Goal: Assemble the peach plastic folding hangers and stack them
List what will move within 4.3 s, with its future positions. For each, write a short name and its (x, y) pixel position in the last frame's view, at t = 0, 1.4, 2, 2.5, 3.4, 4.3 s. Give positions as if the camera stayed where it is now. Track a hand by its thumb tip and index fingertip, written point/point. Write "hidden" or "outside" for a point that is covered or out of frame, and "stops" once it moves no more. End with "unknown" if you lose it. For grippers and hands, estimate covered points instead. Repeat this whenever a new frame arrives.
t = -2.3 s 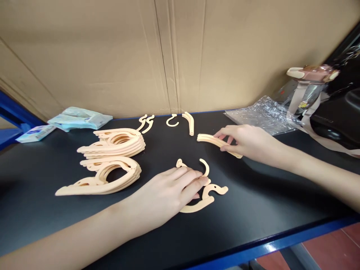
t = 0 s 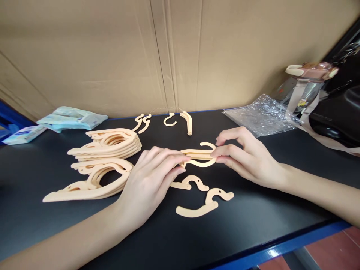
peach plastic hanger hook: (210, 161) (229, 128) (225, 133) (222, 136) (215, 149) (211, 149)
peach curved hanger arm: (196, 156) (194, 157) (214, 175) (190, 195) (186, 189) (192, 188)
left hand: (180, 167)/(189, 162) (176, 165)/(170, 164) (178, 162)/(177, 161) (186, 157)/(192, 159) (198, 189)/(187, 203) (201, 188)/(189, 202)
right hand: (218, 156)/(214, 158) (216, 141)/(219, 150) (214, 148)/(217, 156) (211, 154)/(210, 163) (210, 172)/(213, 179) (207, 172)/(212, 178)

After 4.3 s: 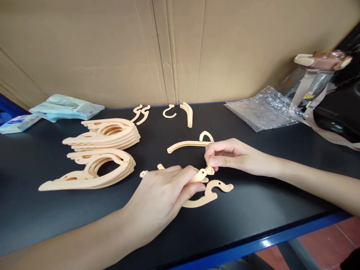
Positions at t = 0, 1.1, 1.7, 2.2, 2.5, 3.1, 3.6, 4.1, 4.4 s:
peach curved hanger arm: (191, 179) (190, 172) (194, 174) (197, 171) (197, 173) (198, 176) stops
left hand: (201, 179)/(187, 193) (197, 178)/(185, 186) (200, 179)/(187, 188) (201, 177)/(190, 184) (201, 178)/(187, 187) (202, 181)/(189, 190) stops
right hand: (207, 163)/(212, 169) (206, 165)/(214, 174) (206, 161)/(211, 170) (202, 171)/(207, 178) (207, 157)/(211, 166) (207, 163)/(212, 172) (204, 166)/(215, 174) (203, 168)/(212, 174) (201, 169)/(209, 177)

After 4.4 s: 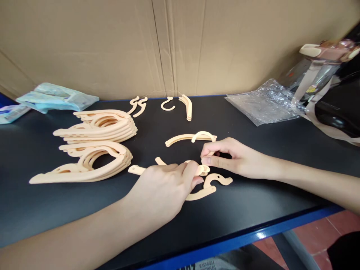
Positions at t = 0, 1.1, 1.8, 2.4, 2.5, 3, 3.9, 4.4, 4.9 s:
peach plastic hanger hook: (210, 137) (175, 125) (178, 130) (180, 129) (181, 129) (189, 133) stops
peach curved hanger arm: (198, 170) (157, 178) (156, 186) (155, 185) (155, 186) (157, 190) (161, 185) stops
peach curved hanger arm: (188, 137) (204, 132) (206, 139) (210, 148) (211, 149) (209, 154) stops
left hand: (201, 173)/(189, 181) (178, 140)/(180, 150) (184, 147)/(186, 150) (185, 149)/(187, 152) (187, 150)/(188, 153) (191, 156)/(194, 160) (192, 157)/(191, 162) stops
right hand: (200, 162)/(208, 170) (217, 131)/(215, 135) (212, 139)/(215, 141) (210, 156)/(209, 152) (210, 157)/(208, 151) (211, 161)/(210, 155) (209, 163)/(209, 157) (209, 164)/(209, 158) (208, 165)/(214, 159)

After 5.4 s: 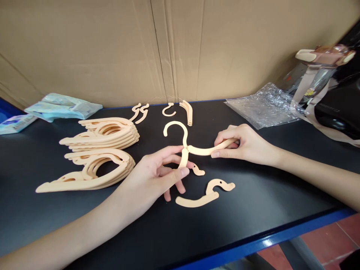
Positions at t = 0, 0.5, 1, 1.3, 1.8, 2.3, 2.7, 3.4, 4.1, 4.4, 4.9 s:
peach plastic hanger hook: (182, 127) (184, 120) (186, 128) (191, 136) (198, 141) (210, 132) (214, 131) (216, 132) (217, 130) stops
peach curved hanger arm: (182, 164) (183, 154) (187, 156) (190, 160) (192, 165) (200, 158) (202, 155) (205, 154) (205, 162) (205, 164) (204, 165)
peach curved hanger arm: (213, 149) (216, 141) (218, 141) (215, 142) (209, 140) (215, 131) (219, 129) (221, 130) (222, 130) stops
peach notched hanger end piece: (194, 169) (194, 169) (194, 169) (194, 169) (194, 169) (194, 169) (186, 172) (175, 158) (173, 164) (174, 167) (175, 169)
left hand: (192, 167)/(192, 151) (173, 162)/(181, 151) (161, 163)/(183, 153) (164, 164)/(187, 158) (173, 167)/(190, 166) (183, 169)/(196, 160) (186, 176)/(192, 171) (180, 157)/(175, 161) (188, 168)/(167, 175) (187, 168)/(169, 177) (187, 170)/(170, 176)
right hand: (210, 158)/(219, 154) (214, 148)/(224, 143) (217, 147)/(221, 141) (218, 145)/(215, 142) (217, 165)/(200, 154) (220, 149)/(218, 150) (222, 140)/(212, 140) (219, 160)/(223, 159) (216, 169)/(224, 164) stops

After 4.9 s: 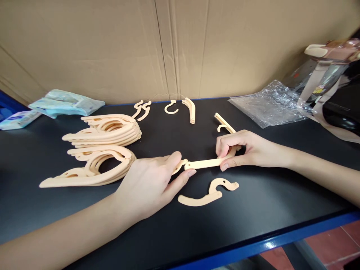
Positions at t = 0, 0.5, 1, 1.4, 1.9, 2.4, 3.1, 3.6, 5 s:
peach plastic hanger hook: (222, 127) (222, 128) (221, 128) (221, 128) (221, 128) (220, 129) (218, 128) (214, 128) (208, 135)
peach curved hanger arm: (207, 164) (208, 164) (208, 164) (209, 166) (213, 171) (210, 168) (211, 166) (205, 164) (201, 162)
peach curved hanger arm: (227, 125) (227, 126) (226, 126) (227, 127) (230, 127) (229, 126) (225, 125) (224, 126) (221, 130)
peach notched hanger end piece: (177, 167) (180, 170) (181, 174) (181, 179) (151, 159) (192, 151) (188, 153) (193, 150) hidden
left hand: (190, 168)/(173, 174) (188, 169)/(173, 176) (187, 170)/(171, 177) (187, 172)/(173, 179) (183, 179)/(183, 183) (178, 168)/(193, 172) (197, 180)/(193, 156) (190, 169)/(194, 160) (180, 162)/(194, 158)
right hand: (221, 170)/(227, 164) (221, 170)/(226, 164) (220, 169)/(226, 165) (223, 172)/(227, 166) (227, 177)/(229, 167) (224, 175)/(222, 167) (221, 132)/(225, 140) (218, 135)/(225, 142) (220, 151)/(218, 154)

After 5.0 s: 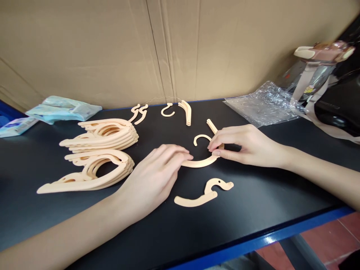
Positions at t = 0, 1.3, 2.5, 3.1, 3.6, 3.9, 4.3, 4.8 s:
peach plastic hanger hook: (203, 137) (191, 146) (190, 145) (188, 144) (185, 144) (187, 145) (176, 144) (174, 144)
peach curved hanger arm: (196, 164) (184, 165) (180, 164) (176, 163) (170, 145) (172, 135) (166, 135) (164, 137)
peach curved hanger arm: (215, 131) (209, 148) (210, 152) (208, 157) (202, 160) (196, 166) (192, 158) (194, 156)
peach notched hanger end piece: hidden (172, 141) (174, 139) (173, 137) (175, 135) (176, 134) (172, 134) (171, 135)
peach notched hanger end piece: (208, 195) (208, 195) (208, 195) (208, 195) (207, 197) (207, 196) (223, 174) (226, 170)
left hand: (176, 164)/(190, 159) (177, 156)/(178, 150) (175, 154)/(179, 145) (175, 153)/(178, 141) (177, 158)/(184, 150) (182, 166)/(186, 166) (179, 161)/(171, 157) (181, 165)/(186, 158)
right hand: (215, 152)/(213, 155) (210, 166)/(204, 166) (210, 175)/(200, 169) (210, 185)/(195, 171) (209, 189)/(188, 169) (216, 200)/(208, 188) (221, 169)/(224, 182) (215, 175)/(221, 166)

